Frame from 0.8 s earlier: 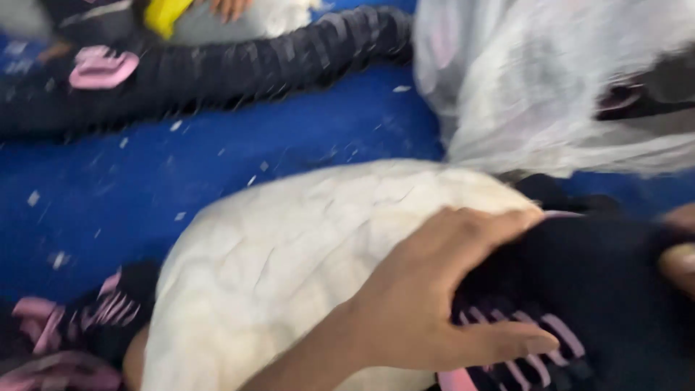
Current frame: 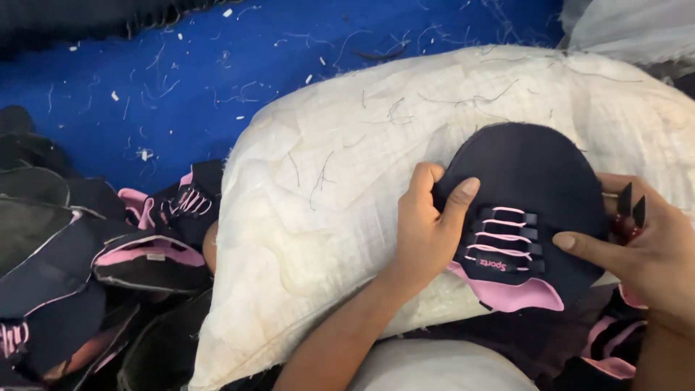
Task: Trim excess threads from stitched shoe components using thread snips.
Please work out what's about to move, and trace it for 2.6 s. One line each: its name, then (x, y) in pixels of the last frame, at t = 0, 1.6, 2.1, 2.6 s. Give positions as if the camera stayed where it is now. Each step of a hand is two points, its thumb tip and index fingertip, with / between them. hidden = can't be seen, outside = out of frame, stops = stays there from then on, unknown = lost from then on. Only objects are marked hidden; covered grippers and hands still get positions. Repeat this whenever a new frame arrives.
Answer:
red-handled thread snips: (628, 217) hidden (542, 302) (528, 295)
left hand: (473, 182)/(445, 189) (482, 264)/(480, 264) (494, 256)/(487, 254) (490, 259)/(484, 260)
right hand: (564, 234)/(582, 187) (604, 185)/(645, 150) (535, 321)/(569, 299) (515, 311)/(543, 295)

